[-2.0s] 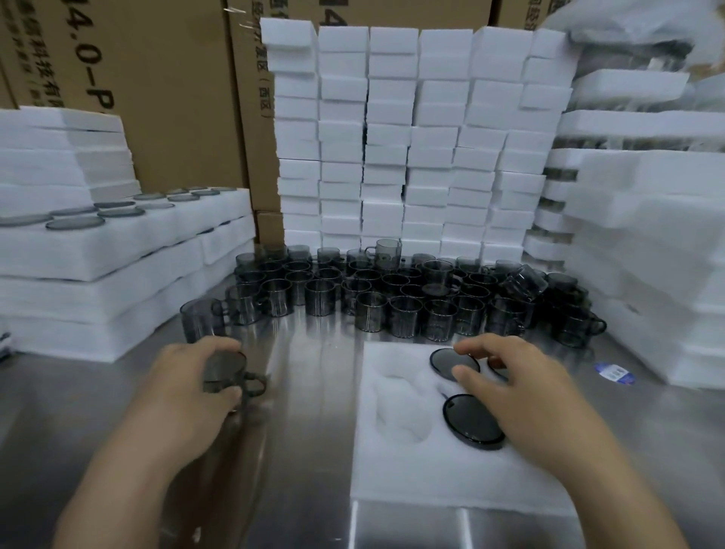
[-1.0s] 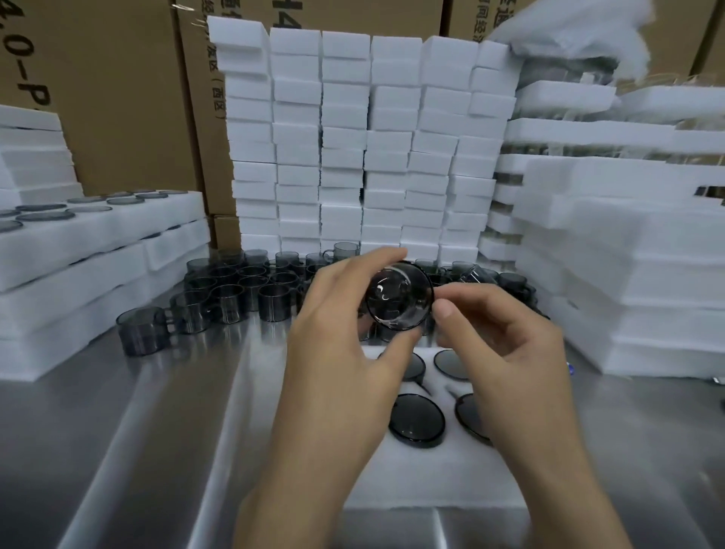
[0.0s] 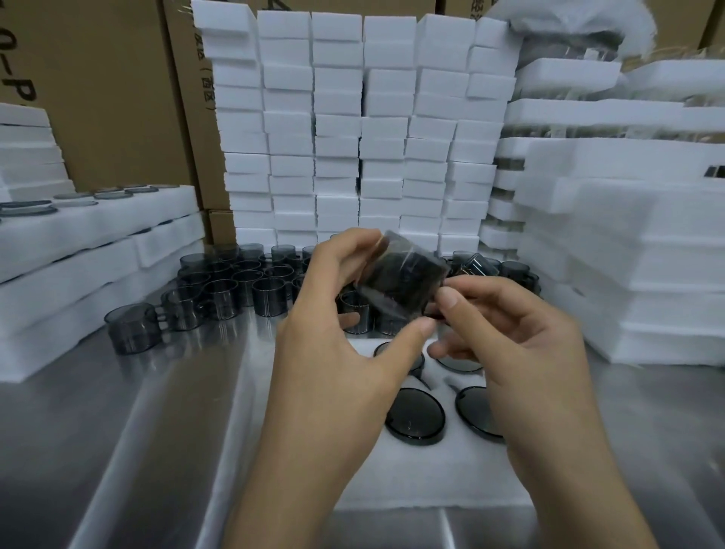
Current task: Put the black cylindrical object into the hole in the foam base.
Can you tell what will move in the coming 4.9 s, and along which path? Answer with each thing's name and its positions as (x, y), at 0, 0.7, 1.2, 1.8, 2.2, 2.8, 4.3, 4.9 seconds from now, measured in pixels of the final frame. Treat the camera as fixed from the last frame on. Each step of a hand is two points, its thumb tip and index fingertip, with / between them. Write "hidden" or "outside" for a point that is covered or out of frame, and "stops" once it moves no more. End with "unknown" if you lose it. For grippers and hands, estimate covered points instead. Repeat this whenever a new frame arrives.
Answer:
smoky glass cup: (402, 277) (416, 274) (422, 282) (407, 281) (405, 272) (409, 293) (339, 338) (337, 340)
left hand: (430, 329)/(392, 240) (443, 309)/(401, 238) (453, 326)/(406, 259) (436, 327)/(395, 252) (402, 319)/(381, 240) (416, 335)/(389, 265) (290, 351)/(333, 299) (304, 359)/(338, 296)
right hand: (444, 296)/(440, 286) (448, 299)/(435, 331) (466, 277)/(408, 304) (422, 314)/(402, 279) (400, 322)/(438, 246) (418, 309)/(436, 253) (362, 359)/(368, 366) (340, 370)/(355, 364)

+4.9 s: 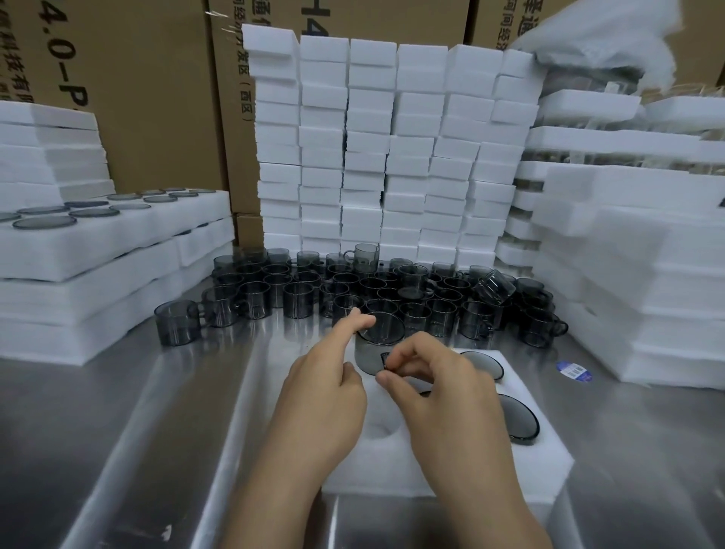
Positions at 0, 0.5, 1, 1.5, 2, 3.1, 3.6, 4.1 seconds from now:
smoky glass cup: (377, 344) (371, 349) (368, 358) (370, 363) (379, 356) stops
smoky glass cup: (413, 282) (413, 282) (413, 282) (413, 282) (413, 282) (433, 273) (419, 298) (409, 279)
left hand: (342, 360)/(376, 305) (324, 371)/(365, 313) (333, 369)/(355, 319) (360, 376)/(379, 318) (356, 292)/(371, 277) (481, 263)/(421, 235) (469, 315)/(414, 262) (408, 321)/(370, 258)
right hand: (376, 372)/(391, 367) (382, 375)/(388, 360) (379, 374)/(380, 372) (374, 382)/(382, 369) (372, 376)/(379, 357) (429, 322)/(464, 280) (400, 335)/(431, 257) (387, 326)/(423, 250)

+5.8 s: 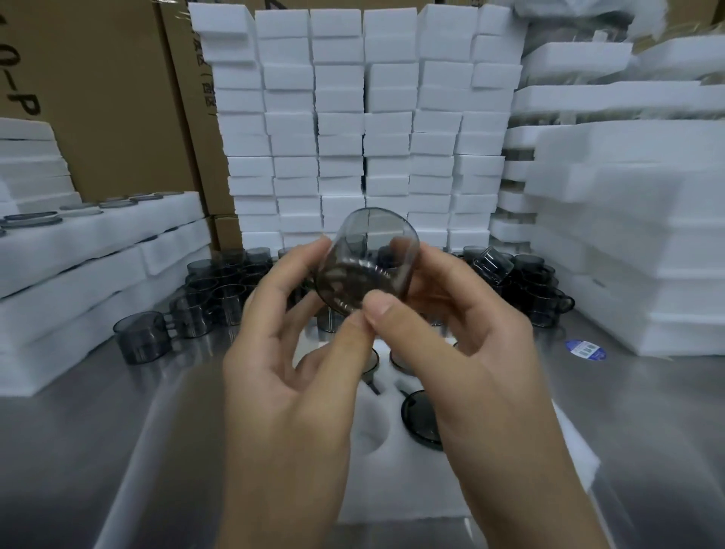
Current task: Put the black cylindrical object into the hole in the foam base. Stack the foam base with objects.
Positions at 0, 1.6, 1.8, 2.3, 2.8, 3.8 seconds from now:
smoky glass cup: (367, 261) (378, 300) (408, 351) (390, 404) (390, 420) (102, 163)
left hand: (375, 325)/(340, 254) (316, 261)/(372, 271) (311, 312)/(341, 286) (263, 379)/(331, 328) (286, 394)/(351, 372) unknown
right hand: (376, 316)/(381, 251) (356, 311)/(386, 310) (355, 387)/(391, 279) (303, 452)/(321, 342) (311, 407)/(330, 378) unknown

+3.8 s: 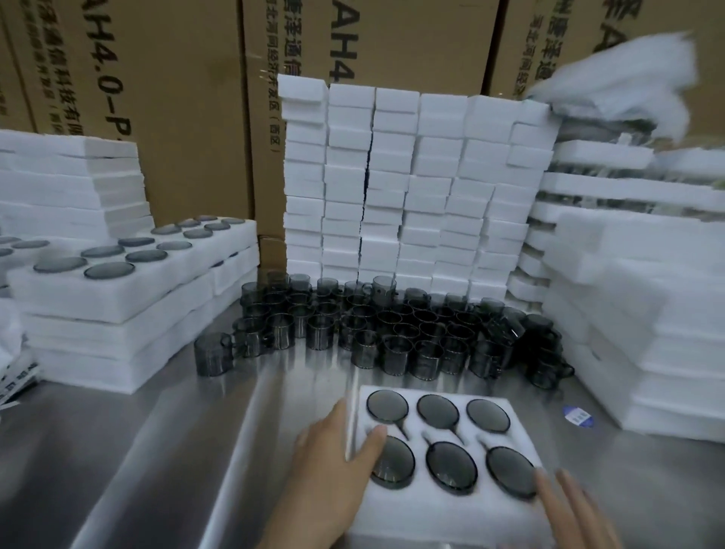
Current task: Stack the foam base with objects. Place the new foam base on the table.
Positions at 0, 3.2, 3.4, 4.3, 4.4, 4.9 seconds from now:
white foam tray: (629, 241) (629, 241) (629, 241) (636, 235) (623, 226) (436, 410)

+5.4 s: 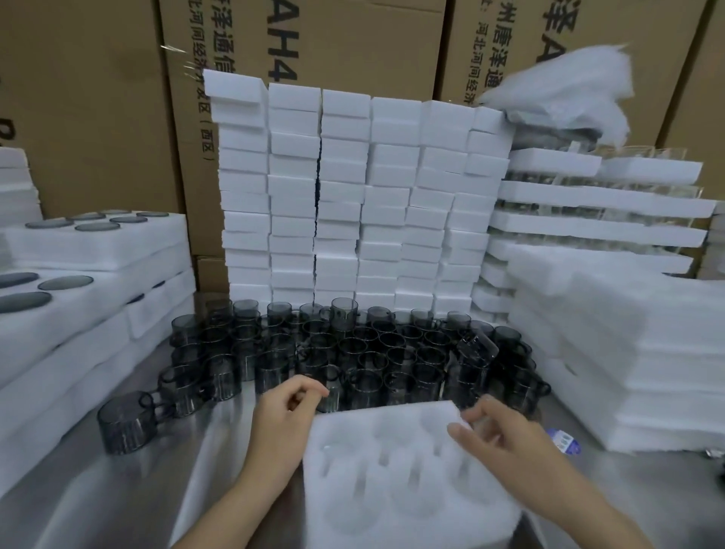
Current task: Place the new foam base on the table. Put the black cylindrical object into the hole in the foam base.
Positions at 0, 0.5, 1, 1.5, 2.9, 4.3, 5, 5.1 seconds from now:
smoky glass cup: (477, 349) (477, 349) (456, 331) (407, 408) (403, 396) (382, 388) (386, 398) (391, 407)
left hand: (315, 389)/(329, 395) (311, 382)/(326, 391) (312, 384)/(326, 390) (384, 422)/(394, 381) (385, 415)/(391, 347) (388, 405)/(372, 341) (391, 413)/(375, 345) (389, 421)/(386, 359)
right hand: (449, 422)/(468, 433) (461, 379)/(481, 389) (435, 349)/(457, 323) (383, 425)/(406, 379) (385, 419)/(438, 372) (411, 391)/(405, 395) (398, 412)/(407, 368) (393, 422)/(407, 380)

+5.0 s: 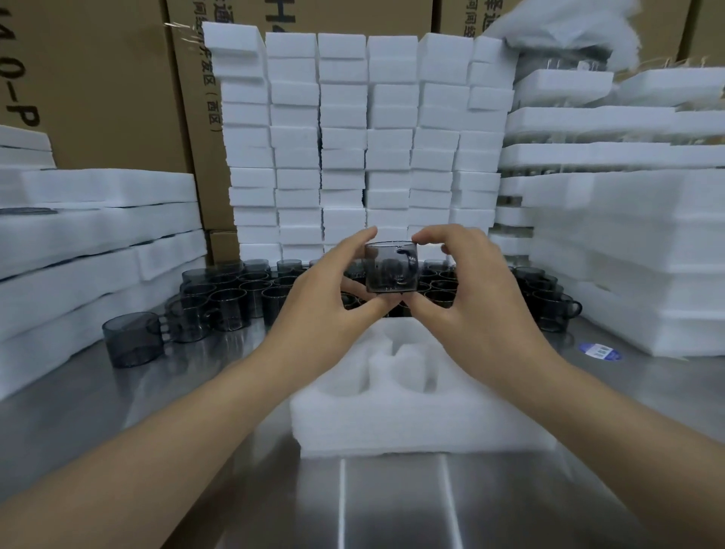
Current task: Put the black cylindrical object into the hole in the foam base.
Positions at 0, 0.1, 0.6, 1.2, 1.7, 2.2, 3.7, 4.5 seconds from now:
white foam tray: (417, 386) (417, 386) (417, 386) (417, 386) (417, 386) (405, 390) (384, 394) (386, 394)
smoky glass cup: (392, 267) (397, 272) (397, 271) (387, 281) (445, 268) (443, 294) (450, 345) (464, 350)
left hand: (400, 293)/(379, 226) (398, 302)/(390, 234) (408, 302)/(393, 238) (384, 307)/(390, 247) (395, 314)/(397, 272) (375, 318)/(368, 333) (349, 323)/(328, 340) (354, 321)/(328, 341)
right hand: (408, 294)/(414, 242) (402, 300)/(413, 251) (400, 277)/(407, 243) (381, 296)/(400, 257) (429, 251)/(455, 277) (439, 282)/(455, 303) (413, 314)/(453, 324) (463, 280)/(470, 294)

